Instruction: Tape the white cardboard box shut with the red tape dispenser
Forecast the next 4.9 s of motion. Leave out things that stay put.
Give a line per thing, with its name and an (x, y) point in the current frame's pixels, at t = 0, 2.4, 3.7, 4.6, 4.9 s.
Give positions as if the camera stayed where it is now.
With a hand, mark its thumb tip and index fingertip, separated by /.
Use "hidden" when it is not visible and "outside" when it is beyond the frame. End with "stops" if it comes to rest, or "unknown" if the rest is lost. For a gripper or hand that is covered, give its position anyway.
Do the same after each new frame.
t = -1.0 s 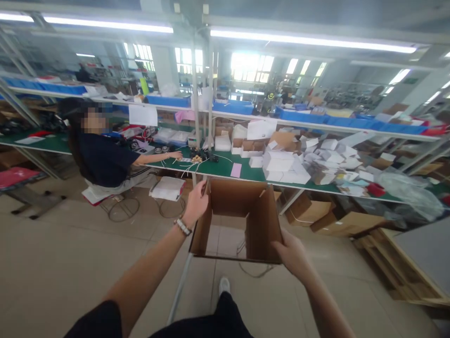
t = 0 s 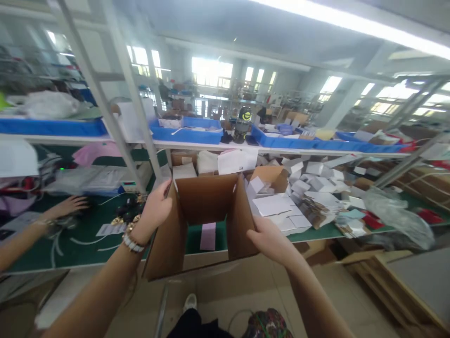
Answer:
large white cardboard box: (204, 225) (198, 223) (211, 203) (207, 200) (204, 204)
small white product box: hidden (205, 170) (269, 152) hidden hidden
left hand: (171, 199)/(176, 179) (189, 179)/(186, 183) (194, 169)/(187, 178) (178, 199)/(177, 185) (189, 196)/(186, 177)

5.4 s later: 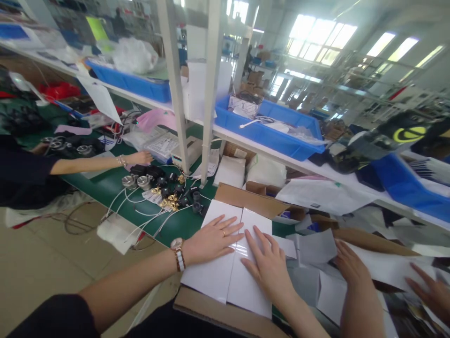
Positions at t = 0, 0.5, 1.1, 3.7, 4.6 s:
large white cardboard box: (229, 261) (228, 255) (237, 258) (244, 252) (243, 237)
left hand: (235, 253)/(246, 236) (239, 282)/(228, 265) (239, 271)/(229, 269) (230, 241)/(236, 245) (250, 208)/(255, 201)
right hand: (245, 259)/(245, 235) (236, 229)/(232, 234) (275, 224)/(280, 211) (258, 278)/(264, 259) (281, 231)/(271, 217)

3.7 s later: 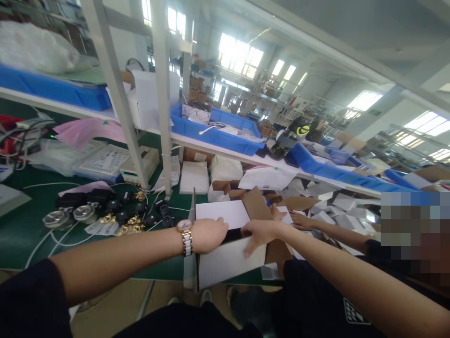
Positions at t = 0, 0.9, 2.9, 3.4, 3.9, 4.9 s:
large white cardboard box: (229, 242) (225, 230) hidden hidden outside outside
left hand: (215, 238)/(221, 238) (224, 203)/(227, 196) unknown
right hand: (244, 258)/(245, 242) (251, 214)/(242, 206) unknown

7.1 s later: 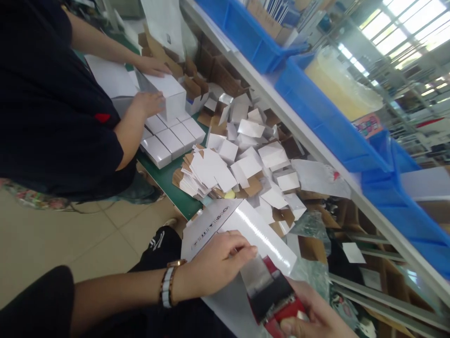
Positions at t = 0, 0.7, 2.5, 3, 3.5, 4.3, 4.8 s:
large white cardboard box: (236, 258) (242, 253) (242, 253) (242, 253) (239, 248) (243, 245) (261, 263)
red tape dispenser: hidden (274, 294) hidden (259, 265) (251, 255) (270, 260) outside
left hand: (257, 248)/(255, 265) (260, 262)/(252, 262) (233, 221)/(232, 237) (210, 200)/(204, 208) (218, 222)/(215, 225) (240, 263)/(250, 216) (234, 244)/(240, 209)

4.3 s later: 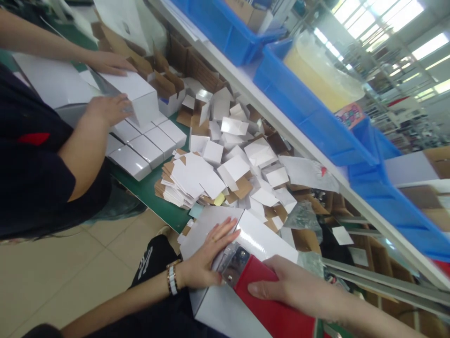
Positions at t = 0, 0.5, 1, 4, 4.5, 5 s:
large white cardboard box: (236, 263) (255, 283) (250, 283) (276, 332) outside (281, 317)
red tape dispenser: (264, 291) outside outside hidden outside outside
left hand: (233, 290)/(240, 233) (225, 267)/(229, 223) (219, 264)/(217, 226) (245, 283)/(232, 288) (302, 309)/(291, 276) (359, 320)/(347, 320)
right hand: (248, 291)/(246, 291) outside outside unknown

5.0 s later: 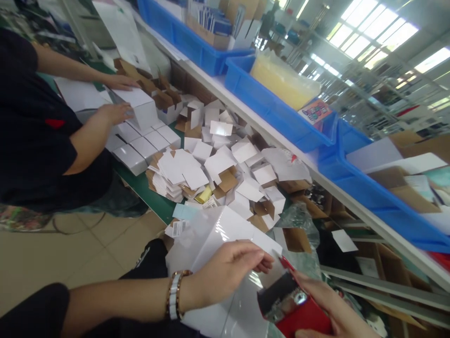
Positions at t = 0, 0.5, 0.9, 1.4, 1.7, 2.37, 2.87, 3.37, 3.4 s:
red tape dispenser: (294, 305) (318, 319) (306, 325) (294, 321) (292, 316) (285, 304) (304, 302) stops
left hand: (268, 248)/(275, 265) (254, 241)/(257, 254) (266, 276)/(276, 268) (270, 284)/(264, 275) (249, 245)/(247, 246) (254, 256)/(256, 263) (259, 250)/(261, 244) (258, 252)/(253, 253) (259, 254)/(253, 253)
right hand: (299, 333)/(286, 281) outside/(298, 335) (290, 306)/(295, 317) (285, 315)/(287, 318) (293, 308)/(290, 314) (278, 299)/(288, 308) (286, 293)/(289, 303) outside/(294, 280) outside/(293, 279)

